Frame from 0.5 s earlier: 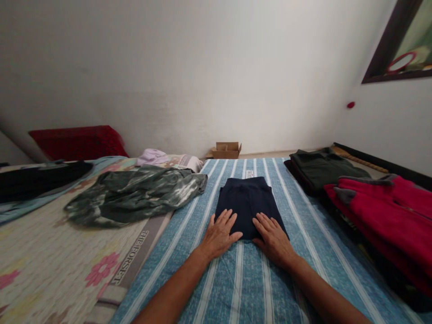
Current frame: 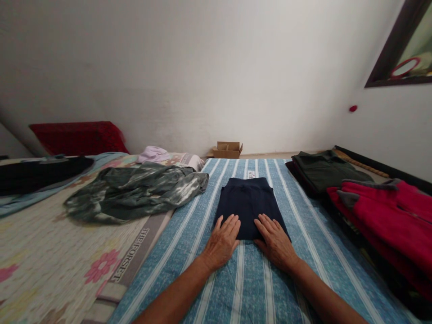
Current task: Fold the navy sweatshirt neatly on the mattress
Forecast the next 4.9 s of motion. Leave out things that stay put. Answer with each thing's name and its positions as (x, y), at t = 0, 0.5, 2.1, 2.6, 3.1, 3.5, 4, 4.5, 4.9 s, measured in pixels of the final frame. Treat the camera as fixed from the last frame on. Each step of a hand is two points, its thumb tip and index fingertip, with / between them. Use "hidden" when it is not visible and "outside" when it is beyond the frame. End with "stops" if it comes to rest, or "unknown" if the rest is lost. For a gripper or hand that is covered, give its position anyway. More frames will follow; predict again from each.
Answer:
navy half-zip sweatshirt: (250, 206) (250, 206) (238, 218) (252, 204) (252, 219) (251, 222) (251, 222) (250, 223) (247, 222)
left hand: (238, 239)/(243, 223) (239, 238)/(248, 231) unknown
right hand: (259, 239)/(254, 221) (260, 239)/(254, 223) (243, 226)/(236, 213) (255, 222)/(256, 214) (239, 266)/(236, 280) (258, 223)/(259, 212) (258, 224)/(261, 213) (251, 199)/(253, 201) (248, 195)/(249, 198)

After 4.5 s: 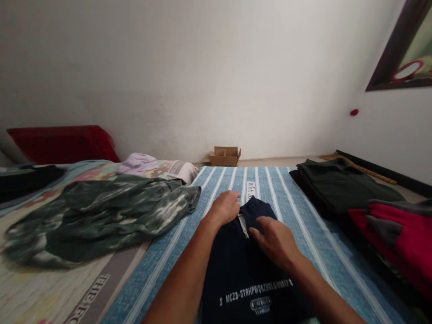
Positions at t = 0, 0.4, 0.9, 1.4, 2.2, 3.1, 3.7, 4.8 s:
navy half-zip sweatshirt: (253, 265) (249, 257) (252, 252) (253, 253) (252, 249) (253, 250) (254, 250) (252, 231)
left hand: (237, 204)/(243, 203) (244, 198)/(250, 197) (248, 202)/(255, 194) (254, 200)/(259, 195) (255, 195)/(253, 202) (258, 205)/(258, 208) (260, 207)/(259, 209) (260, 203)/(262, 199)
right hand: (254, 228)/(257, 229) (250, 219)/(251, 221) (257, 215)/(258, 220) (261, 208)/(263, 217) (270, 211)/(269, 213) (270, 214)/(266, 202) (260, 208)/(259, 202) unknown

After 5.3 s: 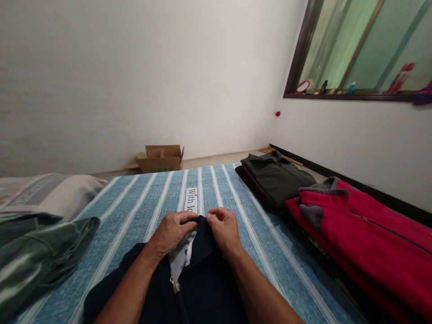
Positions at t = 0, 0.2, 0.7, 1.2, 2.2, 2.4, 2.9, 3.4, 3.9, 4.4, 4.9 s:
navy half-zip sweatshirt: (181, 293) (182, 290) (181, 293) (176, 305) (214, 306) (214, 306) outside outside outside outside outside
left hand: (197, 224)/(202, 220) (198, 223)/(202, 221) (197, 222)/(202, 221) (200, 222)/(205, 219) (260, 210)/(259, 214) (268, 222)/(267, 229) (144, 254)/(147, 247) (126, 260)/(120, 270) (137, 260)/(134, 269) (127, 277)/(134, 271) (116, 284)/(115, 281)
right hand: (207, 217)/(205, 216) (197, 221)/(204, 221) (204, 229)/(206, 230) (196, 231)/(201, 225) (280, 230)/(280, 229) (280, 250)/(277, 246) (191, 279)/(197, 270) (172, 248)/(162, 244) (180, 250)/(178, 250) (185, 248)/(180, 251) (183, 244)/(179, 249)

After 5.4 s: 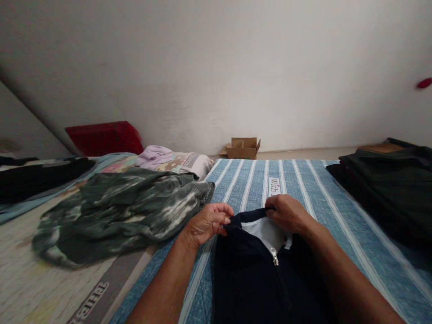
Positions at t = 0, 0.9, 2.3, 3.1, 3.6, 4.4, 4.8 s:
navy half-zip sweatshirt: (273, 281) (273, 283) (271, 294) (271, 302) (274, 306) (278, 302) (278, 301)
left hand: (231, 222)/(232, 215) (233, 222)/(234, 217) (237, 222)/(239, 213) (236, 228)/(241, 213) (232, 218)/(249, 212) (230, 218)/(237, 221) (232, 212)/(246, 206)
right hand: (271, 212)/(267, 215) (255, 219)/(244, 215) (250, 241)/(250, 235) (264, 250)/(253, 258) (262, 257)/(251, 259) (268, 255)/(259, 260) (262, 263)/(257, 264)

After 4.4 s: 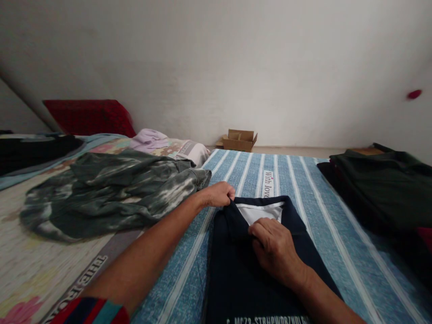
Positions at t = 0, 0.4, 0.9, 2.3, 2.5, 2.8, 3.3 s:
navy half-zip sweatshirt: (267, 270) (265, 269) (274, 281) (265, 276) (264, 265) (261, 238) (258, 234)
left hand: (225, 204)/(232, 206) (228, 198)/(240, 194) (237, 210)/(243, 200) (262, 198)/(268, 190) (273, 199)/(276, 199) (276, 192)/(276, 195) (272, 187)/(271, 187)
right hand: (259, 236)/(251, 240) (253, 242)/(249, 243) (298, 228)/(291, 224) (294, 241)/(283, 227) (289, 237)/(278, 224) (282, 232)/(274, 226) (280, 232)/(273, 227)

